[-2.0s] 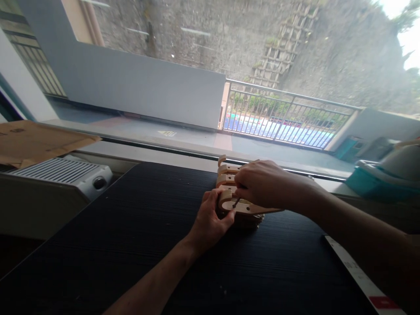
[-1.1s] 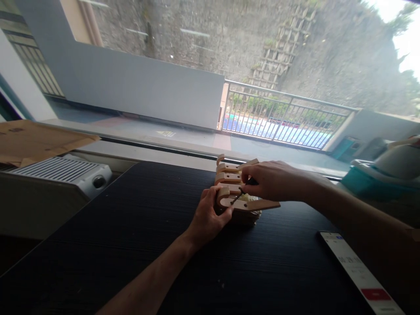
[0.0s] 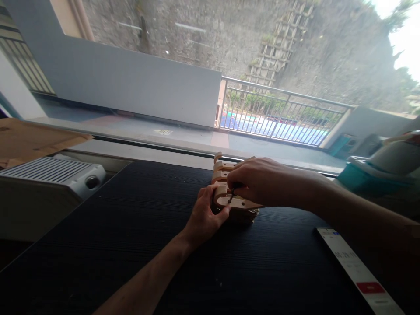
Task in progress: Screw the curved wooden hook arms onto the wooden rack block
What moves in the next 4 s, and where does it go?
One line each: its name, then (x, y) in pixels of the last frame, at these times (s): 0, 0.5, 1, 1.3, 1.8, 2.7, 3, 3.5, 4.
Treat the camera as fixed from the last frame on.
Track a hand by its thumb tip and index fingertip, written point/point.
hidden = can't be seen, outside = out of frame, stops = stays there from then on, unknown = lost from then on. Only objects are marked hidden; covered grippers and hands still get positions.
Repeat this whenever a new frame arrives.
black-handled screwdriver: (234, 191) (237, 189) (237, 190) (238, 189) (235, 191) (234, 190) (237, 191) (261, 195) hidden
left hand: (228, 206)/(223, 190) (228, 206)/(223, 188) (228, 206)/(223, 189) (227, 207)/(222, 189) (227, 206)/(222, 188) (228, 207)/(222, 189) (227, 207)/(222, 189) (245, 230)/(238, 198) (224, 180)/(216, 172)
right hand: (237, 189)/(234, 195) (237, 188)/(239, 191) (234, 184)/(240, 186) (243, 187)/(238, 189) (233, 180)/(240, 185) (236, 186)/(236, 188) (234, 182)/(239, 186) (259, 187)/(259, 190) (263, 187)/(260, 192)

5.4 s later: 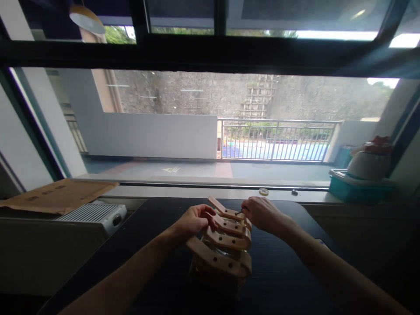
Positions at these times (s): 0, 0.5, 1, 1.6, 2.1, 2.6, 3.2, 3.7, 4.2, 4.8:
wooden rack block with curved hooks: (222, 247) (220, 237) (203, 225) (199, 226) stops
black-handled screwdriver: (242, 212) (246, 210) (245, 237) (240, 231) (237, 229) (236, 231) (237, 228) (239, 230) (237, 227) (241, 226)
left hand: (211, 226)/(218, 216) (215, 225)/(219, 212) (207, 211)/(208, 206) (220, 206)/(219, 198) (220, 206)/(218, 198) (221, 206)/(219, 199) (221, 207)/(219, 201) stops
right hand: (245, 209)/(245, 216) (248, 208)/(249, 217) (247, 241)/(242, 234) (243, 237)/(238, 227) (241, 237)/(236, 226) (246, 240)/(235, 227) (246, 236)/(235, 227) (240, 234)/(234, 225) (247, 232)/(237, 225) (248, 233)/(239, 222)

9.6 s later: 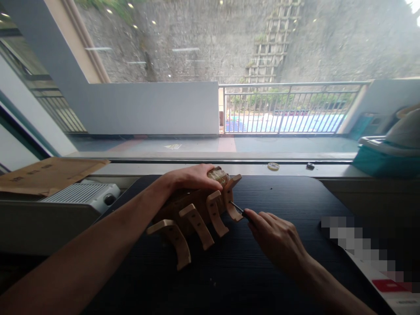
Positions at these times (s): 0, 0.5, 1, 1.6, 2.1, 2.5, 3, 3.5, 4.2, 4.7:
right hand: (254, 222)/(245, 212) (256, 220)/(243, 211) (255, 221)/(247, 208) (251, 220)/(247, 211) (250, 220)/(245, 212) (258, 221)/(243, 209) (248, 221)/(244, 210) (248, 221)/(240, 209) (244, 219)/(237, 213) (255, 220)/(245, 206)

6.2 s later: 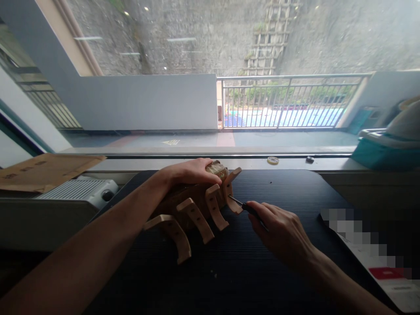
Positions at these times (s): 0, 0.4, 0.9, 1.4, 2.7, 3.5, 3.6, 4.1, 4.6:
black-handled screwdriver: (245, 207) (246, 206) (246, 207) (245, 206) (243, 208) (240, 206) (239, 204) (247, 215) (359, 237)
right hand: (255, 214)/(246, 208) (254, 212)/(247, 208) (254, 212)/(246, 208) (253, 215)/(245, 205) (255, 217)/(244, 206) (255, 217)/(238, 206) (252, 217)/(236, 206) (260, 230)/(247, 213) (369, 251)/(360, 234)

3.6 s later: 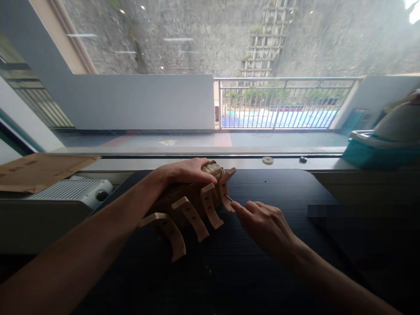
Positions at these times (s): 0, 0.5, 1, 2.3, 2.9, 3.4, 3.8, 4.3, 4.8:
black-handled screwdriver: (234, 203) (242, 213) (347, 233) (238, 207) (242, 208) (241, 206) (237, 203) (243, 206) (239, 206)
right hand: (246, 215)/(231, 204) (254, 228)/(242, 211) (355, 245)/(348, 230) (244, 213)/(237, 203) (247, 214)/(240, 204) (242, 208)/(239, 205) (248, 211)/(238, 210) (244, 210)/(239, 203) (242, 209)/(237, 202)

